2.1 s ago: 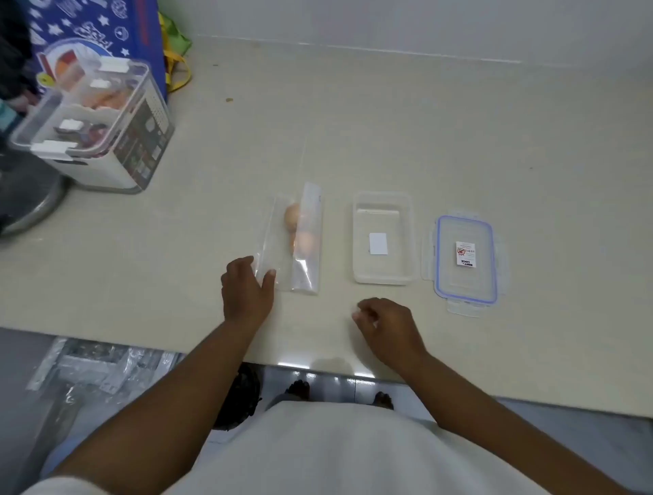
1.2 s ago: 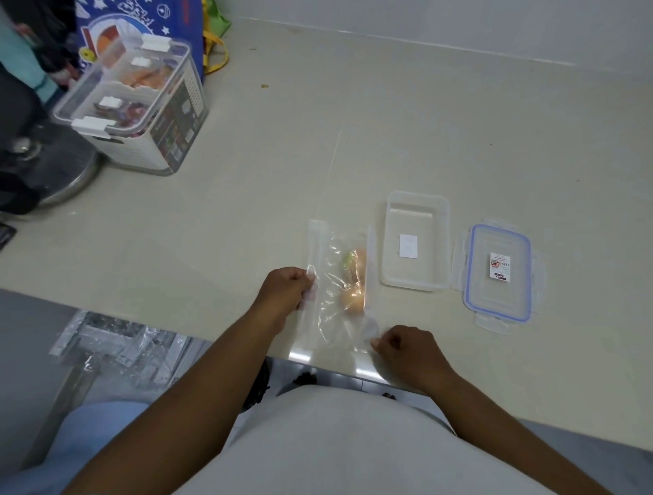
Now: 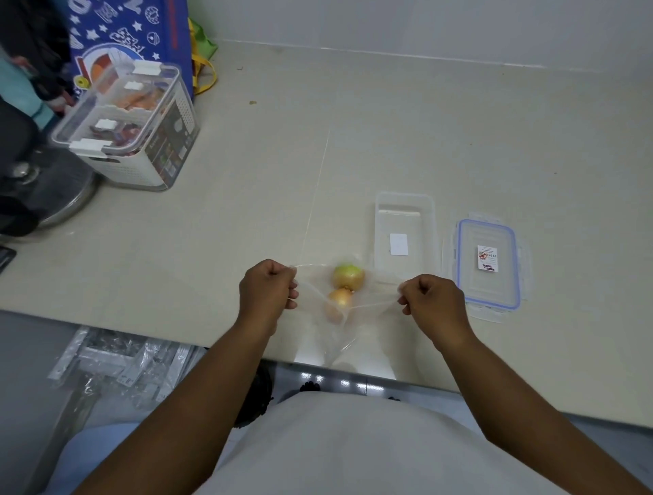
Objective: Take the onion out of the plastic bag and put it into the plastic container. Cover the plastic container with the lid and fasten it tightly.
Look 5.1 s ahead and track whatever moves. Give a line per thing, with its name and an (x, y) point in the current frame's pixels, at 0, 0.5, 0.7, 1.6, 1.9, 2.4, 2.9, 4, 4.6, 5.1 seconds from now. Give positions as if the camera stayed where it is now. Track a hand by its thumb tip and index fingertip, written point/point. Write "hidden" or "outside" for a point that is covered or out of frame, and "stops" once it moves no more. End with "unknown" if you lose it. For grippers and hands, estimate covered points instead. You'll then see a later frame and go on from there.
clear plastic bag: (345, 306) (339, 312) (339, 311) (354, 300) (354, 300) (343, 312) (342, 314) (350, 295) (319, 286) (307, 256)
golden-brown onion: (340, 301) (345, 306) (356, 294) (394, 253) (399, 253) (406, 258) stops
greenish onion: (348, 277) (348, 272) (348, 272) (348, 272) (348, 272) (342, 285) (347, 294) (401, 228) (415, 231) (415, 231)
left hand: (292, 271)/(291, 280) (322, 279)/(316, 289) (321, 281)/(317, 290) (320, 280)/(314, 290) (320, 279)/(315, 289) (324, 281)/(320, 291) (323, 281)/(318, 291) (315, 275)/(311, 286) (301, 296)/(294, 284) (275, 276)/(266, 245)
right hand: (405, 285)/(398, 295) (348, 298)/(339, 278) (348, 318)/(337, 302) (391, 263)/(395, 248) (393, 253)/(401, 228) (354, 293)/(346, 268) (356, 303)/(343, 277) (396, 238)/(399, 223) (315, 331)/(311, 297) (314, 301)/(318, 267)

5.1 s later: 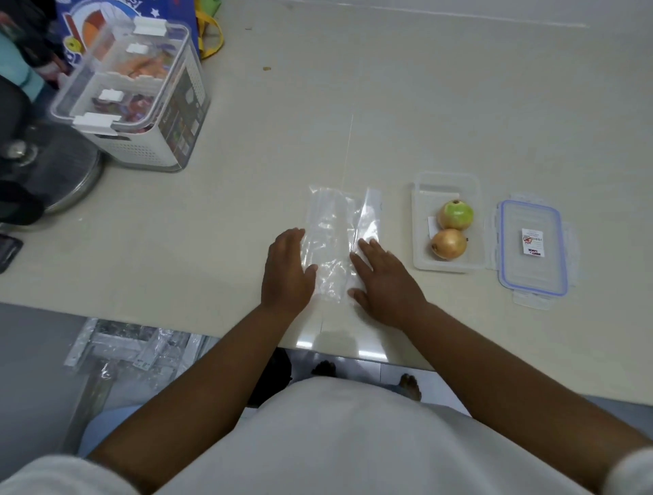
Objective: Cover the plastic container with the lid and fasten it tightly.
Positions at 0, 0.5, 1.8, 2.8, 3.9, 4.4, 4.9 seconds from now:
clear plastic bag: (342, 243) (336, 223) stops
blue-rimmed clear lid: (533, 247) (533, 247) (545, 249) (455, 213) (452, 224) stops
left hand: (312, 266)/(302, 233) (313, 262)/(310, 233) (527, 252)/(500, 233) (439, 213)/(400, 198) (437, 226)/(403, 208) (437, 226)/(411, 221) (433, 223)/(414, 221)
right hand: (353, 291)/(356, 254) (352, 262)/(354, 228) (571, 262)/(581, 269) (482, 218)/(501, 194) (476, 232)/(494, 210) (474, 236)/(489, 239) (473, 236)/(483, 236)

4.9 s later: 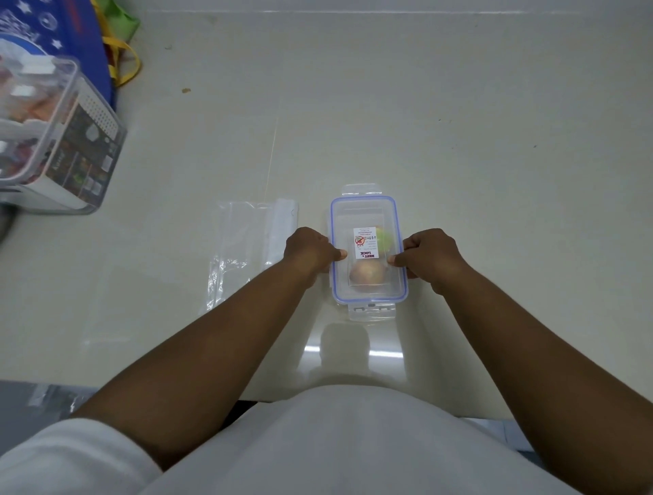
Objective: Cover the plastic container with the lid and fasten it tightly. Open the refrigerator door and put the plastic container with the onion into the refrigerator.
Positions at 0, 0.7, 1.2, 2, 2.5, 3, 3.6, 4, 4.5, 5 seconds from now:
golden-brown onion: (367, 272) (367, 272) (377, 274) (380, 281) stops
greenish onion: (381, 241) (381, 241) (357, 249) (323, 287) (331, 272) (333, 270) (340, 267) stops
clear plastic container: (367, 255) (368, 254) (359, 270) (355, 285) (356, 284) (357, 283) (358, 279) stops
blue-rimmed clear lid: (367, 249) (368, 249) (359, 263) (355, 279) (356, 278) (356, 278) (358, 275) (357, 269) stops
left hand: (347, 251)/(331, 248) (347, 251)/(334, 250) (347, 313)/(342, 321) (311, 289)/(293, 285) (312, 289)/(299, 280) (311, 284)/(297, 277) (310, 279)/(300, 268) (337, 302)/(327, 281) outside outside
right hand: (388, 262)/(401, 259) (389, 261)/(399, 259) (386, 244)/(369, 233) (404, 279)/(423, 296) (403, 280)/(417, 291) (404, 278)/(414, 291) (409, 278)/(413, 279) (466, 375)/(477, 360) outside unknown

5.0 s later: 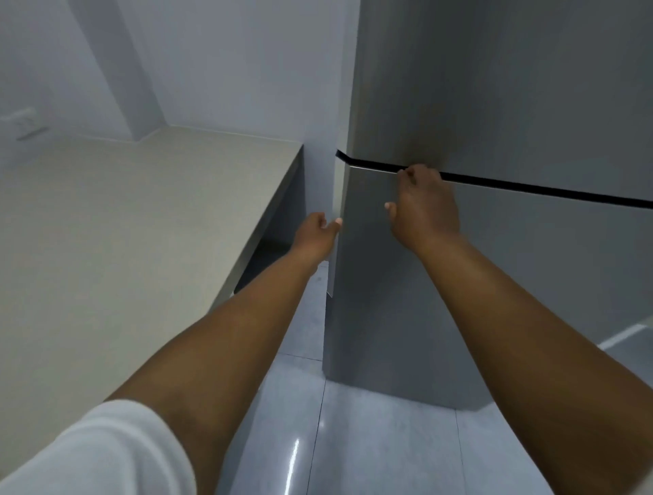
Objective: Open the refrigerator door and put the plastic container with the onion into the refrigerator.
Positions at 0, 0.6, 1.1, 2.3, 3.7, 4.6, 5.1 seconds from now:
golden-brown onion: outside outside outside outside outside (54, 441) (314, 377)
greenish onion: outside outside outside outside outside outside (292, 352)
clear plastic container: outside outside outside outside outside (39, 464) (322, 363)
blue-rimmed clear lid: outside outside outside outside outside (24, 464) (320, 358)
gray refrigerator door: (495, 296) (499, 295) (493, 341) outside hidden hidden (596, 467)
left hand: (340, 216)/(326, 212) (350, 210)/(340, 205) (366, 359)/(358, 353) outside outside outside (283, 390)/(287, 360)
right hand: (392, 203)/(407, 177) (400, 210)/(406, 186) (400, 322)/(462, 304) unknown

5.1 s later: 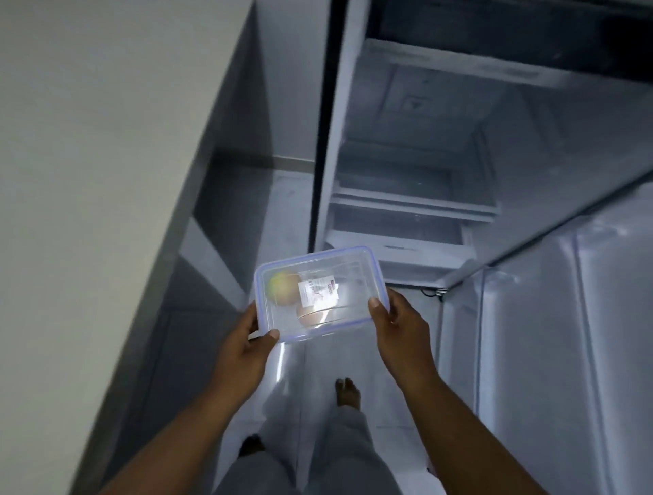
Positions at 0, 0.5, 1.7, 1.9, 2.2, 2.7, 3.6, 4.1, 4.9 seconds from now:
golden-brown onion: (313, 313) (392, 236) (394, 175) (394, 175) (394, 175) (394, 175) (394, 175) (394, 175) hidden
greenish onion: (283, 288) (378, 219) (380, 168) (380, 168) (380, 168) (380, 168) (380, 168) (380, 168) hidden
clear plastic container: (321, 296) (399, 226) (397, 174) (395, 174) (395, 174) (395, 174) (395, 174) (395, 174) hidden
blue-rimmed clear lid: (320, 292) (398, 223) (396, 168) (397, 167) (397, 167) (397, 167) (397, 167) (397, 167) hidden
gray refrigerator door: (561, 347) (561, 347) (561, 347) (561, 347) (561, 347) (561, 347) outside outside (540, 168)
left hand: (276, 332)/(278, 299) (369, 238)/(374, 225) (373, 185)/(359, 180) (378, 216)/(370, 209) (419, 300)/(416, 281) outside outside (445, 294)/(471, 263) (341, 155)/(317, 138)
right hand: (374, 299)/(368, 296) (426, 235)/(427, 227) (427, 188)/(433, 189) (435, 223)/(438, 222) (455, 321)/(460, 311) outside outside outside (367, 128)/(397, 27)

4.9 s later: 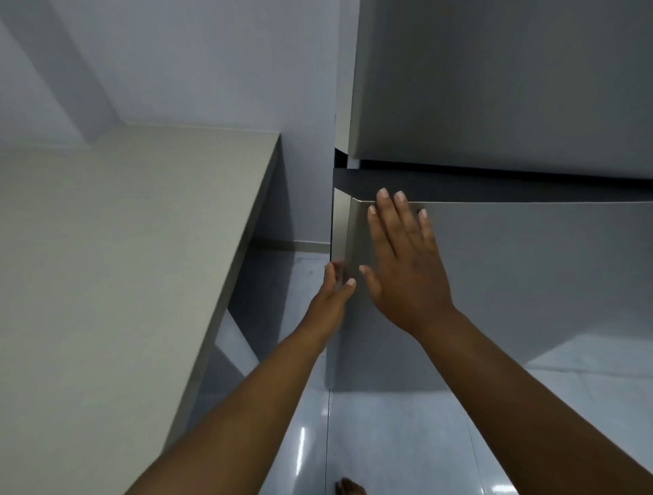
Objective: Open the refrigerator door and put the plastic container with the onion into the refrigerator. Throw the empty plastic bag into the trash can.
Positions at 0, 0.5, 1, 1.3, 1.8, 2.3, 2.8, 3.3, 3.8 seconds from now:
gray refrigerator door: (495, 291) (484, 271) (376, 324) hidden hidden hidden hidden hidden hidden
left hand: (351, 272)/(333, 256) (355, 248)/(336, 233) (222, 415)/(207, 400) outside outside outside outside outside outside
right hand: (368, 261)/(381, 205) (367, 248)/(378, 196) (235, 431)/(223, 388) outside outside outside outside outside outside

